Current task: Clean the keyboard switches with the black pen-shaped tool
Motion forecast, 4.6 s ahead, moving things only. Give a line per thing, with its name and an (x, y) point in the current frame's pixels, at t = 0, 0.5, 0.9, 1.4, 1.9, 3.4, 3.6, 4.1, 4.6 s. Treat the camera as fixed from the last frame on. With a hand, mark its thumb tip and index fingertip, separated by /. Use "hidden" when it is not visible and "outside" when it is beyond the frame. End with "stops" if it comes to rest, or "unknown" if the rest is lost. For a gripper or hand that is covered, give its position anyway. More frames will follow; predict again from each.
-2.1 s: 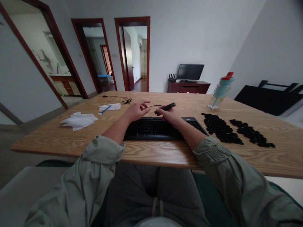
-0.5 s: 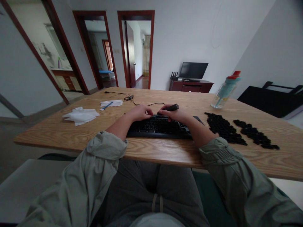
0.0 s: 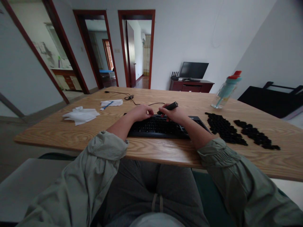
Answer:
black pen-shaped tool: (168, 108) (168, 108) (168, 110) (169, 109) hidden (159, 104) (158, 104) (160, 104) (161, 105)
left hand: (151, 116)/(153, 116) (152, 116)/(153, 117) (152, 117)/(153, 117) (154, 118)/(154, 115) (160, 116)/(159, 115) (155, 110)/(154, 110) (154, 110)/(153, 110) (155, 110)/(156, 109) (157, 110)/(157, 109)
right hand: (159, 109)/(160, 112) (159, 109)/(161, 110) (158, 114)/(159, 113) (162, 115)/(159, 112) unknown

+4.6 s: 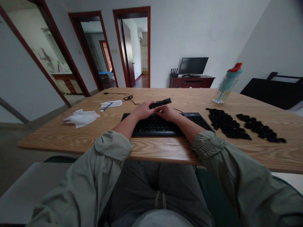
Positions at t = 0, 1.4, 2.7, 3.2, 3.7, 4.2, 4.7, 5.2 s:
black pen-shaped tool: (160, 103) (166, 100) (167, 109) (167, 109) (165, 115) (166, 105) (163, 103) (162, 103)
left hand: (156, 109)/(156, 108) (155, 112)/(154, 109) (151, 117)/(153, 117) (152, 117)/(154, 117) (152, 117)/(153, 118) (152, 117)/(154, 117) (160, 112)/(158, 110) (158, 108)/(158, 108)
right hand: (156, 113)/(154, 113) (162, 98)/(163, 104) (161, 111)/(162, 112) (161, 112)/(161, 112) (161, 119)/(160, 116) (161, 110)/(160, 107) (161, 110)/(159, 107) (155, 114)/(154, 115)

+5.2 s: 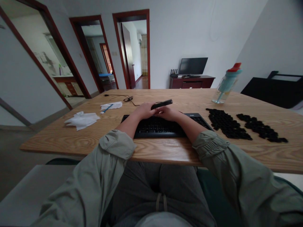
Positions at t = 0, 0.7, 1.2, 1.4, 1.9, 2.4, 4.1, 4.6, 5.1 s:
black pen-shaped tool: (161, 104) (161, 104) (159, 103) (160, 103) (156, 101) hidden (139, 92) (153, 100) (169, 105)
right hand: (155, 115)/(153, 116) (156, 114)/(153, 114) (157, 115)/(153, 115) (156, 114)/(153, 114) (155, 115)/(154, 116) (154, 116)/(153, 117) (275, 139)/(282, 137) (154, 104)/(159, 112) (161, 105)/(161, 110)

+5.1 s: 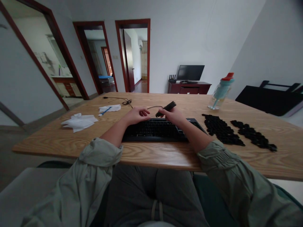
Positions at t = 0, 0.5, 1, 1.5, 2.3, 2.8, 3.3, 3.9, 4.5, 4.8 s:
black pen-shaped tool: (166, 109) (162, 112) (163, 110) (162, 110) (161, 111) (160, 110) (159, 110) (159, 115) (162, 113) (162, 110)
left hand: (151, 118)/(150, 115) (149, 119)/(149, 117) (147, 120)/(147, 119) (147, 119)/(146, 118) (150, 120)/(149, 119) (147, 119)/(149, 119) (147, 119)/(148, 120) (146, 121)/(148, 121) (148, 120)/(147, 118) (149, 120)/(150, 115)
right hand: (159, 109)/(159, 114) (155, 111)/(156, 117) (157, 107)/(157, 115) (155, 108)/(155, 112) (154, 110)/(154, 114) (153, 111)/(154, 115) (152, 112)/(153, 116) (152, 117)/(152, 118) (155, 118)/(153, 116) (156, 117)/(152, 114)

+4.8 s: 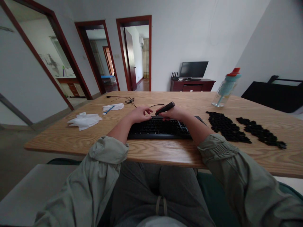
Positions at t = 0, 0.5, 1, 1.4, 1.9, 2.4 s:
black pen-shaped tool: (165, 108) (161, 103) (158, 103) (155, 101) (154, 101) (151, 100)
left hand: (152, 118)/(153, 113) (156, 115)/(157, 112) (155, 115)/(155, 112) (156, 112)/(156, 108) (159, 104)/(159, 103) (156, 97)/(153, 104)
right hand: (159, 115)/(155, 112) (156, 113)/(155, 111) (156, 100)/(158, 103) (153, 101)/(154, 104) (160, 105)/(157, 106) (154, 120)/(151, 118)

